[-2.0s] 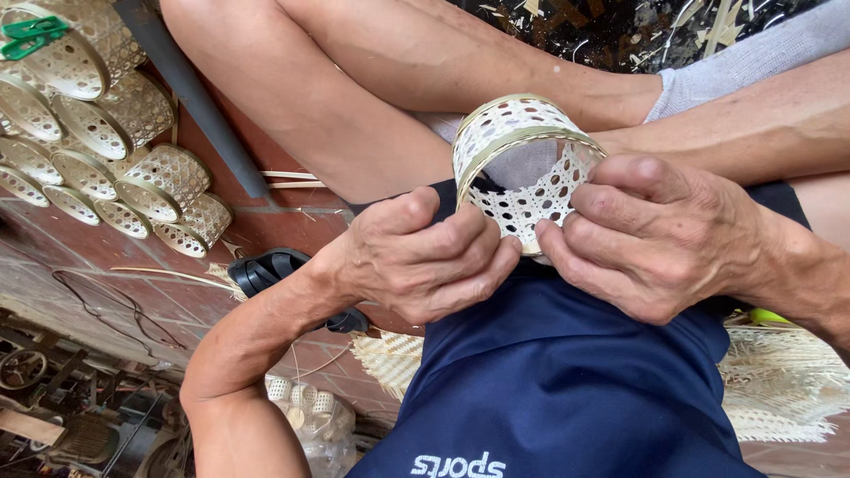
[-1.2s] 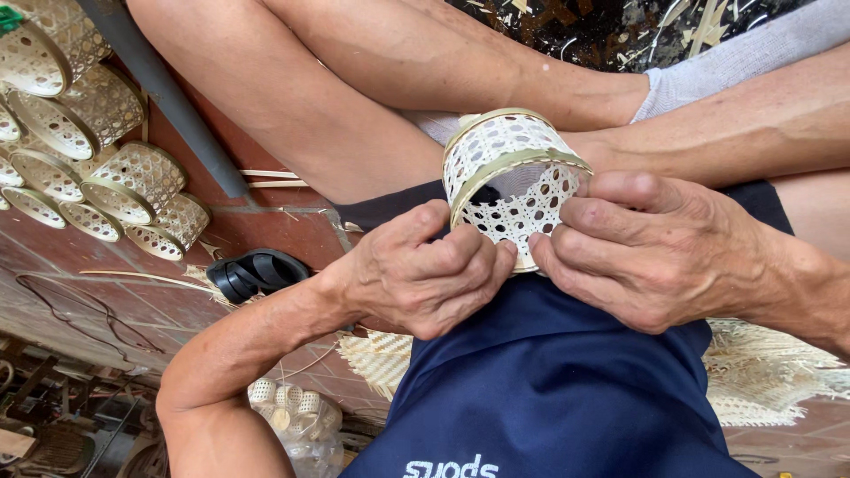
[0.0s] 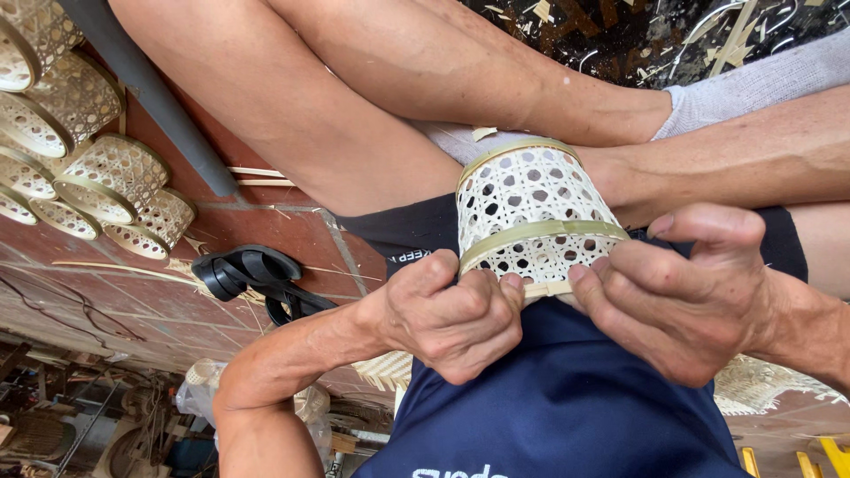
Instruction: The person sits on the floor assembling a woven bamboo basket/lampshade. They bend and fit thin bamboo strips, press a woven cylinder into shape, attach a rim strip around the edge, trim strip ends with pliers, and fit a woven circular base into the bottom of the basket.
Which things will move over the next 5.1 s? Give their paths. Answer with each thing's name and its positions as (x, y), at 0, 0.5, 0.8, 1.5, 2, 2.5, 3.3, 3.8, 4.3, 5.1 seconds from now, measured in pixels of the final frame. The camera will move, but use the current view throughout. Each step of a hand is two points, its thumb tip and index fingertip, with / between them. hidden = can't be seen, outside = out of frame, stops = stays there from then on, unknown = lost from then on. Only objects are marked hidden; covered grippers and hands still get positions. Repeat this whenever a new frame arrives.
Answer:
woven bamboo cylinder with rims: (534, 219) (541, 229) (558, 239) (561, 249) (541, 215) (520, 217) (539, 273) (535, 294) (569, 291) (524, 325)
left hand: (495, 288)/(499, 279) (496, 305)/(513, 287) (531, 335)/(559, 306) (526, 329)/(558, 313) (501, 302)/(529, 275) (486, 295)/(505, 274) (508, 330)/(508, 268) (490, 332)/(555, 225) (506, 315)/(579, 213) (525, 391)/(447, 244)
right hand: (608, 299)/(585, 275) (602, 310)/(582, 292) (620, 335)/(597, 312) (597, 339)/(579, 313) (591, 298)/(567, 281) (585, 310)/(557, 283) (555, 340)/(536, 327) (561, 360)/(544, 346) (589, 374)/(569, 345) (629, 326)/(626, 297)

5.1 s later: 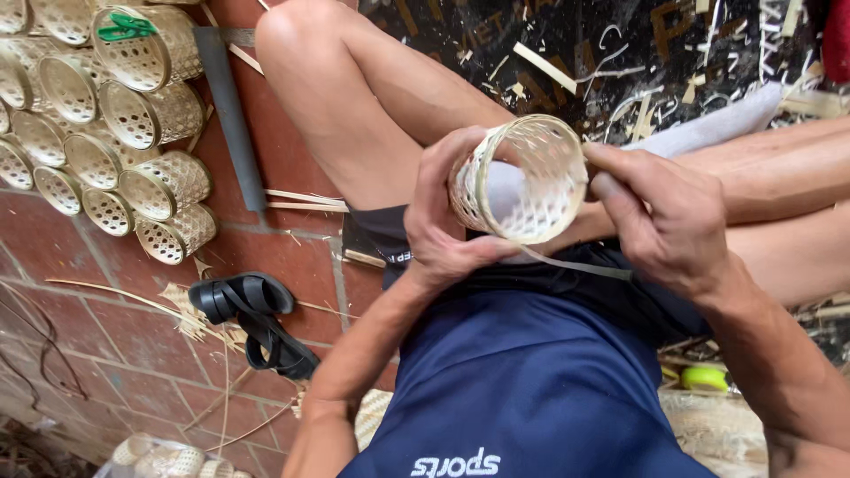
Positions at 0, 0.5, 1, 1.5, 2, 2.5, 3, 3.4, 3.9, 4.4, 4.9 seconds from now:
woven bamboo cylinder with rims: (521, 179) (495, 238) (497, 251) (493, 268) (492, 259) (495, 255) (535, 274) (542, 273) (556, 147) (566, 59) outside
left hand: (519, 247)/(473, 128) (475, 220)/(478, 183) (477, 263)/(484, 221) (472, 314)/(465, 280) (470, 317)/(475, 288) (456, 308)/(457, 251) (506, 345)/(504, 248) (515, 335)/(517, 223) (508, 199)/(497, 130) (525, 60)/(516, 39) outside
right hand: (589, 169)/(584, 134) (519, 212)/(525, 190) (532, 217)/(545, 223) (545, 294)/(549, 268) (542, 307)/(543, 280) (549, 285)/(560, 265) (559, 351)/(581, 343) (804, 187)/(843, 163) (592, 211)/(622, 155) (609, 61)/(610, 20) outside

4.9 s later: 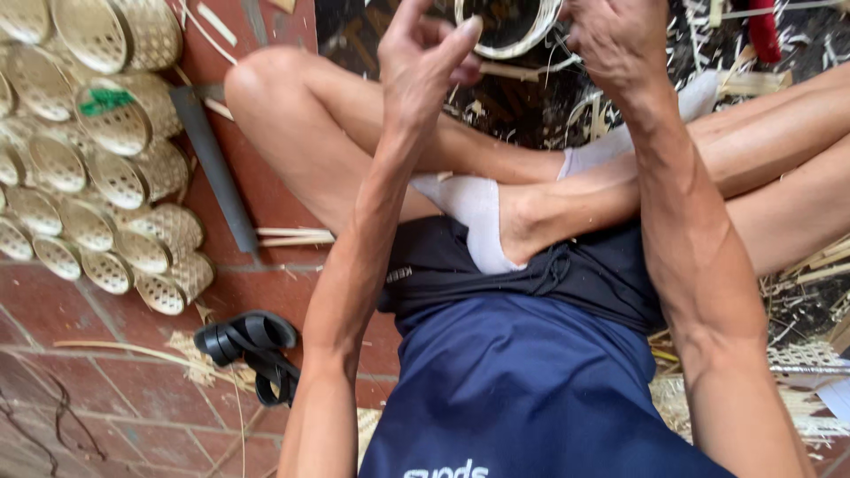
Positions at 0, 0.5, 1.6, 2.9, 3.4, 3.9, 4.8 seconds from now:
woven bamboo cylinder with rims: (507, 19) (503, 48) (503, 66) (497, 71) (502, 71) (496, 75) (494, 50)
left hand: (470, 16)/(454, 9) (481, 26)/(454, 11) (482, 26)/(492, 20) (469, 20)/(474, 18) (486, 39)/(487, 17) (469, 39)/(466, 11) (462, 55)/(439, 18)
right hand: outside (545, 7)/(556, 2) (519, 26)/(523, 25) (502, 23)/(504, 33) (530, 33)/(527, 37) (519, 46)/(533, 33) (551, 41)/(552, 35)

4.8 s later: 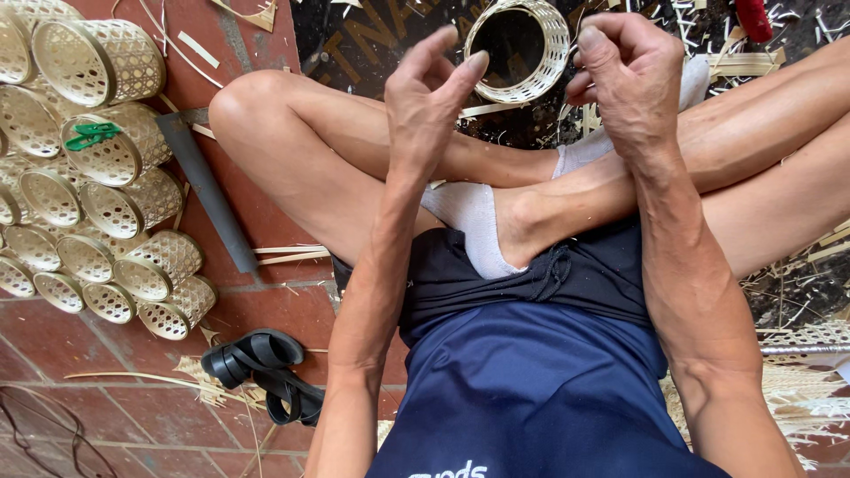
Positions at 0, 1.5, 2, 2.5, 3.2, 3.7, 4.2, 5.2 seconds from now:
woven bamboo cylinder with rims: (517, 50) (507, 83) (513, 110) outside stops
curved bamboo rim strip: hidden hidden hidden hidden outside outside (475, 60) (375, 21)
red-handled pruning shears: (752, 16) (752, 16) (752, 16) (752, 16) (752, 16) (752, 16) outside (606, 177)
left hand: (484, 58)/(457, 23) (491, 38)/(475, 50) (480, 93)/(475, 83) (467, 86)/(460, 62) (424, 18)/outside outside (486, 87)/(472, 31) (552, 56)/(540, 6)
right hand: (574, 37)/(573, 30) (520, 41)/(541, 51) (536, 69)/(542, 57) (557, 70)/(562, 58) outside (508, 7)/outside outside (571, 198)/(615, 98)

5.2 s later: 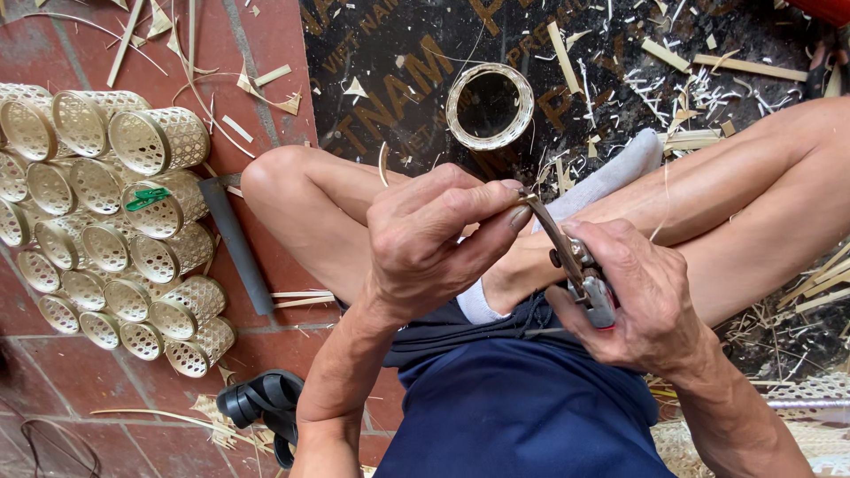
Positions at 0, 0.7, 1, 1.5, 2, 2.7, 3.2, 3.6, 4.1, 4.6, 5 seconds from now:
curved bamboo rim strip: (412, 189) (421, 236) (406, 218) (466, 250) (454, 306) (440, 369) (414, 384) (444, 372) (404, 411) (357, 23) (319, 32)
red-handled pruning shears: (579, 270) (571, 60) stops
knife with red handle: (813, 5) outside outside (522, 321) (534, 362) outside outside (510, 359) (525, 284) (587, 214) (574, 150)
thin bamboo offcut sliver: hidden hidden hidden hidden hidden hidden outside (524, 477) outside (365, 67) (372, 39)
left hand: (524, 206)/(512, 187) (421, 227)/(410, 198) (404, 140)/(397, 107) (463, 226)/(452, 215) (458, 281)/(461, 266) (432, 357)/(424, 337) (456, 321)/(459, 300) (449, 258)/(455, 242) (419, 307)/(408, 289) outside outside/(333, 3)
right hand: (553, 284)/(576, 220) (643, 9)/outside outside (553, 358)/(495, 219) (528, 366)/(491, 268) outside/(453, 416) (496, 457)/(468, 347) (478, 342)/(460, 261) (500, 255)/(497, 186) (573, 186)/(558, 149) (564, 117)/(550, 81)

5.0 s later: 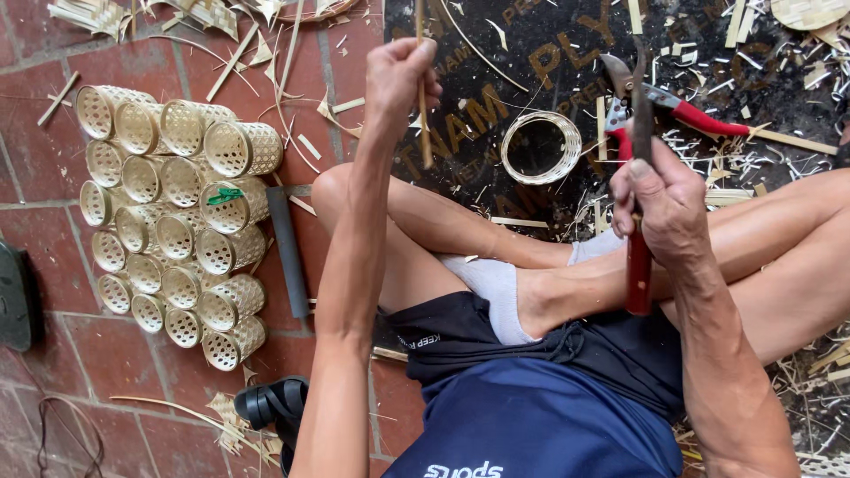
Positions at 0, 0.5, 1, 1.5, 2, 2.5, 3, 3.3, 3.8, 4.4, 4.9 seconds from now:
woven bamboo cylinder with rims: (541, 147) (541, 147) (541, 147) (541, 147) (541, 147) (541, 147) (541, 147) (528, 146) (525, 147) (521, 147) (518, 150)
curved bamboo rim strip: (422, 73) (469, 260) (470, 255) (406, 202) (422, 182) (519, 227) (525, 115) (524, 98) (523, 100) (518, 99) (508, 113)
knife with red handle: (640, 193) (669, 236) (614, 329) (647, 189) (753, 104) (745, 108) stops
left hand: (430, 46)/(437, 51) (545, 278)/(553, 257) (568, 285)/(573, 269) (486, 240)/(474, 229) (283, 199)/(292, 174) (366, 200)/(377, 184) (501, 192)/(505, 178) (504, 173)/(513, 157) (511, 158)/(511, 152) (504, 161)/(498, 165) (493, 179)/(497, 164)
right hand: (642, 159)/(627, 129) (611, 248)/(609, 222) (665, 355)/(605, 263) (648, 211)/(661, 148) (665, 72)/(679, 62) (717, 202)/(681, 173) (545, 205)/(549, 187) (544, 194)/(553, 176) (537, 197)/(546, 176) (532, 185)/(542, 166) (505, 172)/(511, 163)

